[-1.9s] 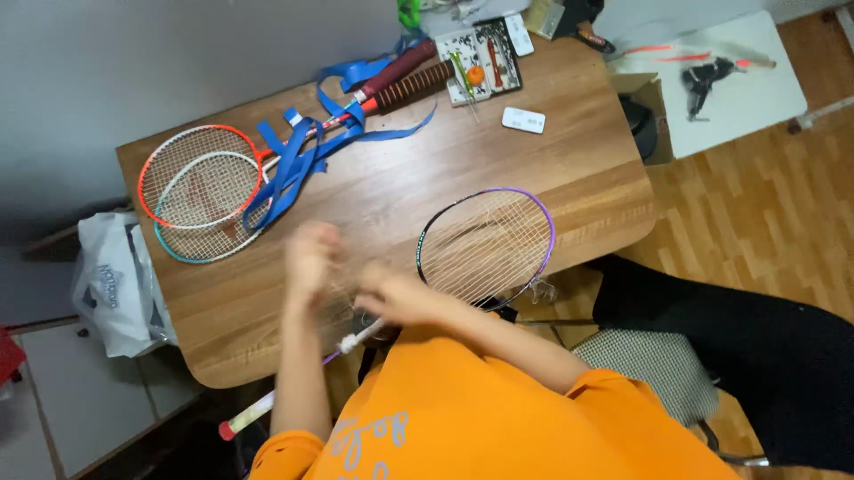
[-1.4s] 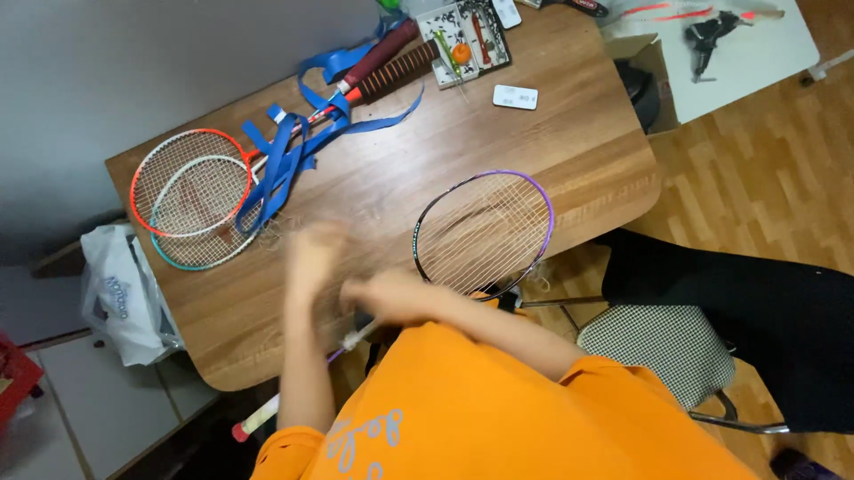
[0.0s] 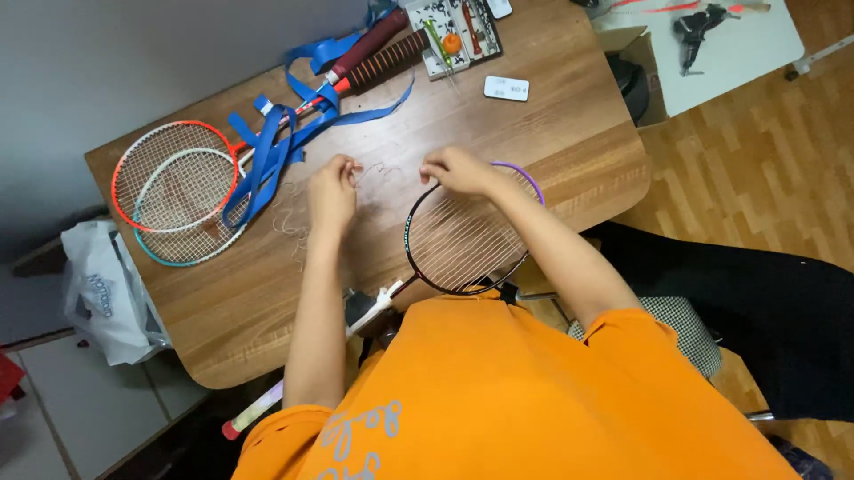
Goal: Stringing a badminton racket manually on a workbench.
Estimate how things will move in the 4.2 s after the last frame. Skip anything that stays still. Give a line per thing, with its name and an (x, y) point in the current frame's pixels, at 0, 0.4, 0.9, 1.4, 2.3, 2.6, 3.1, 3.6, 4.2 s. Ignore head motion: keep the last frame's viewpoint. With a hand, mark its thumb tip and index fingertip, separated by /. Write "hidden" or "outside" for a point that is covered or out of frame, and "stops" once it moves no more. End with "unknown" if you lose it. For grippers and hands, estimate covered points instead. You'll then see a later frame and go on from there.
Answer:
left hand: (348, 166)/(354, 167) (417, 184)/(423, 176) (432, 163)/(426, 152) (428, 169)/(425, 164) (434, 170)/(431, 166) stops
right hand: (423, 169)/(426, 173) (434, 135)/(436, 150) (432, 139)/(432, 155) (430, 137)/(430, 153) (432, 135)/(432, 151) (435, 133)/(434, 148) (445, 125)/(441, 139) stops

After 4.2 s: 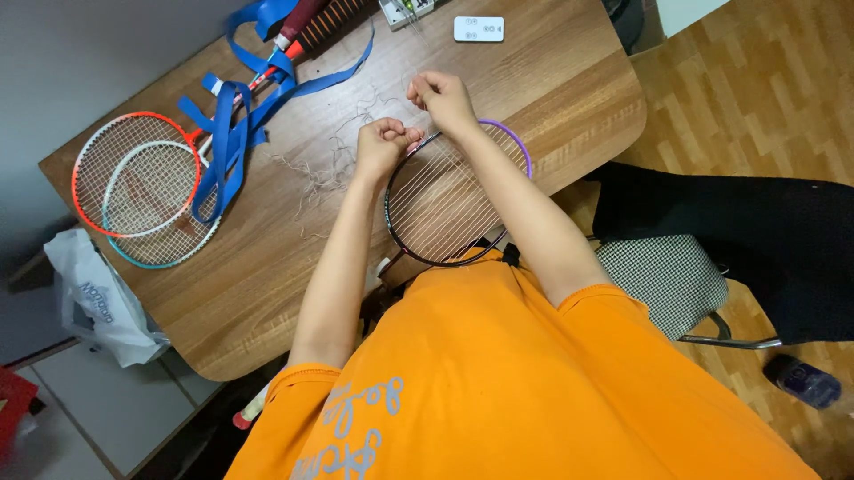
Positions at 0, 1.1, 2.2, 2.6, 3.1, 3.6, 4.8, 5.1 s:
thin pale racket string: (342, 149) (343, 144) (347, 153) (342, 169) (334, 191) stops
left hand: (413, 131)/(406, 131) (422, 132)/(416, 129) (427, 164)/(424, 162) (426, 215)/(424, 210) (426, 253)/(427, 245) (472, 285)/(476, 274) (462, 272)/(452, 257) (466, 260)/(471, 252)
right hand: (414, 80)/(412, 96) (413, 78)/(412, 95) (425, 72)/(423, 79) (413, 109)/(420, 80) (438, 248)/(434, 242) (458, 273)/(457, 266) (453, 254)/(453, 247) (453, 250)/(453, 243)

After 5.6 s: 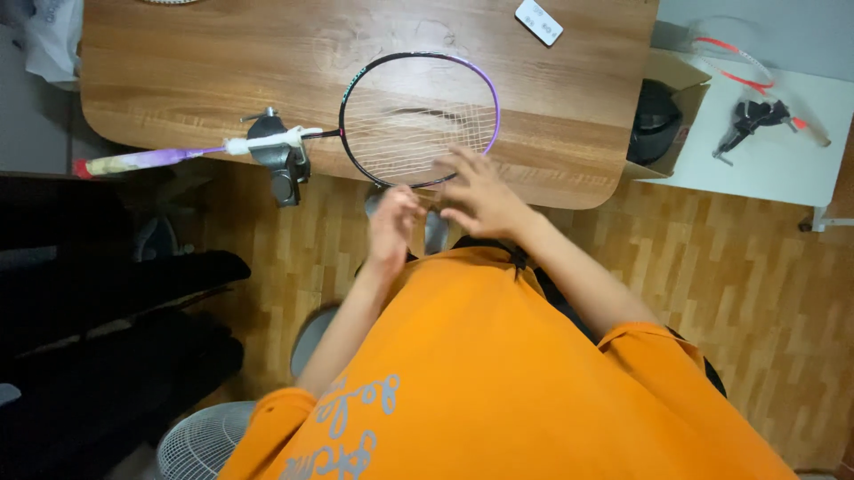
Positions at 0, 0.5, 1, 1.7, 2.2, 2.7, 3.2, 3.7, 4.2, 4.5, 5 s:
thin pale racket string: (424, 197) (454, 226) (396, 241) (481, 230) (357, 254) (503, 238) (406, 222) (422, 219) (482, 209) (451, 197) (460, 188)
left hand: (400, 197)/(408, 207) (439, 196)/(448, 198) (335, 280)/(330, 287) (464, 204)/(473, 203) (300, 272)/(306, 272) (460, 213)/(465, 209) (348, 254)/(355, 252) (347, 234)/(343, 239) (422, 198)/(425, 188) (444, 204)/(448, 201) (456, 200)/(461, 195)
right hand: (446, 211)/(447, 201) (459, 258)/(467, 272) (448, 192)/(434, 196) (527, 284)/(528, 285) (469, 203)/(450, 209) (535, 298)/(528, 307) (480, 187)/(457, 194) (562, 203)/(547, 224) (535, 213)/(523, 230) (492, 199)/(504, 195) (465, 192)/(463, 189)

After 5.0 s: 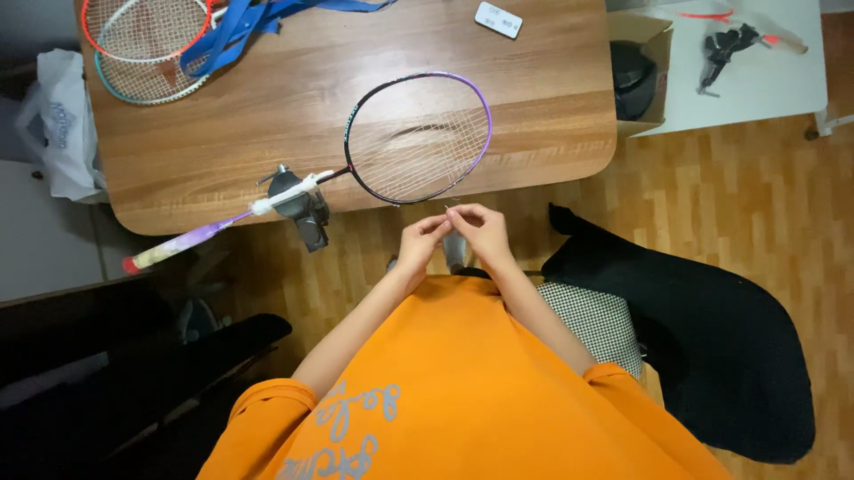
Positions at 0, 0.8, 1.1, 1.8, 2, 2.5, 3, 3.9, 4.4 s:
thin pale racket string: (447, 211) (440, 194) (443, 192) (425, 174) (408, 138) (397, 92) (408, 90) (412, 89) (380, 96)
left hand: (447, 223)/(451, 217) (429, 210)/(431, 199) (430, 195)/(432, 183) (422, 157)/(416, 161) (405, 133)/(400, 136) (380, 77)/(385, 73) (394, 75)/(408, 74) (412, 81)/(415, 85) (353, 72)/(352, 59)
right hand: (451, 214)/(450, 211) (451, 196)/(453, 192) (451, 193)/(454, 191) (432, 181)/(439, 173) (407, 148)/(413, 142) (402, 96)/(406, 93) (411, 91)/(414, 88) (410, 88)/(417, 91) (400, 92)/(405, 94)

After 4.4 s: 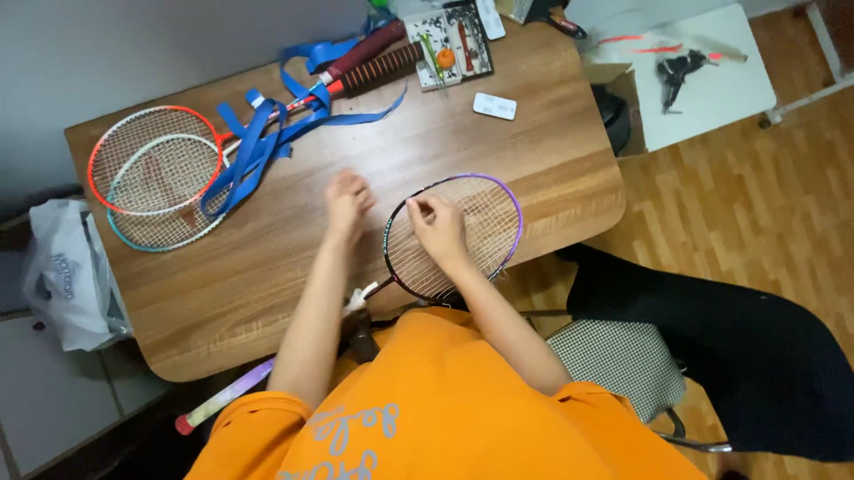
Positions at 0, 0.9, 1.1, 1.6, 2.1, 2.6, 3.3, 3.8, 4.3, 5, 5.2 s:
thin pale racket string: (390, 203) (307, 258) (348, 273) (309, 230) (337, 240) (353, 256) (316, 242) (307, 211) (313, 211) (322, 214) (323, 213)
left hand: (359, 182)/(357, 172) (195, 263)/(189, 256) (345, 247)/(358, 255) (207, 254)/(215, 253) (279, 241)/(292, 226) (348, 242)/(353, 244) (292, 207)/(287, 212) (197, 185)/(213, 188) (379, 205)/(400, 189) (416, 171)/(415, 166) (416, 169)/(414, 164)
right hand: (412, 201)/(415, 200) (400, 200)/(388, 204) (348, 308)/(328, 311) (419, 196)/(416, 189) (368, 244)/(363, 241) (335, 309)/(328, 313) (344, 259)/(335, 264) (402, 192)/(412, 170) (431, 135)/(428, 146) (421, 139)/(419, 148) (420, 140)/(417, 149)

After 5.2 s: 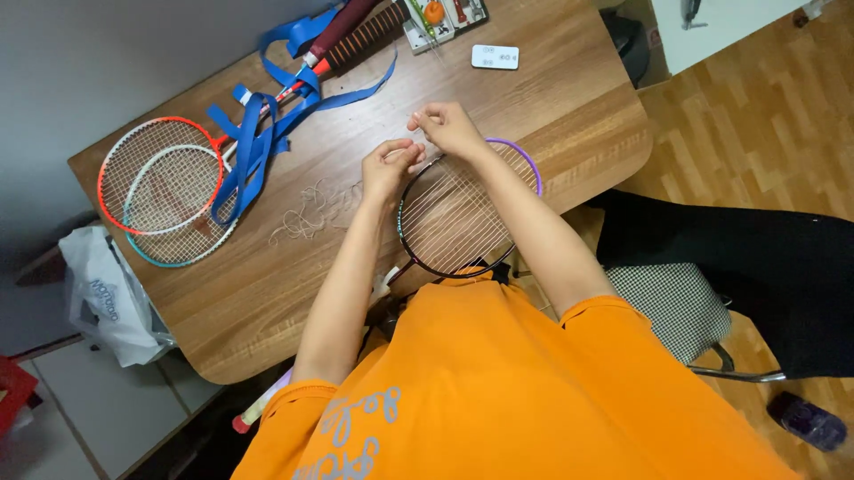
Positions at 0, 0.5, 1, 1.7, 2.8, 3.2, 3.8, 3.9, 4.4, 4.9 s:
thin pale racket string: (324, 208) (324, 206) (326, 205) (323, 205) (328, 201) (324, 200) (361, 180) (350, 185) (350, 193) (353, 197)
left hand: (414, 148)/(412, 142) (416, 147)/(416, 143) (423, 148)/(421, 142) (423, 155)/(423, 149) (433, 168)/(437, 159) (427, 198)/(425, 196) (447, 265)/(449, 260) (458, 274)/(460, 269) (460, 274)/(448, 258) (460, 271)/(453, 258)
right hand: (413, 117)/(412, 127) (412, 116)/(411, 127) (413, 117)/(412, 127) (411, 117)/(410, 128) (416, 118)/(414, 129) (414, 113)/(411, 105) (452, 246)/(453, 240) (456, 254)/(457, 249) (460, 258)/(456, 250) (462, 258)/(459, 251)

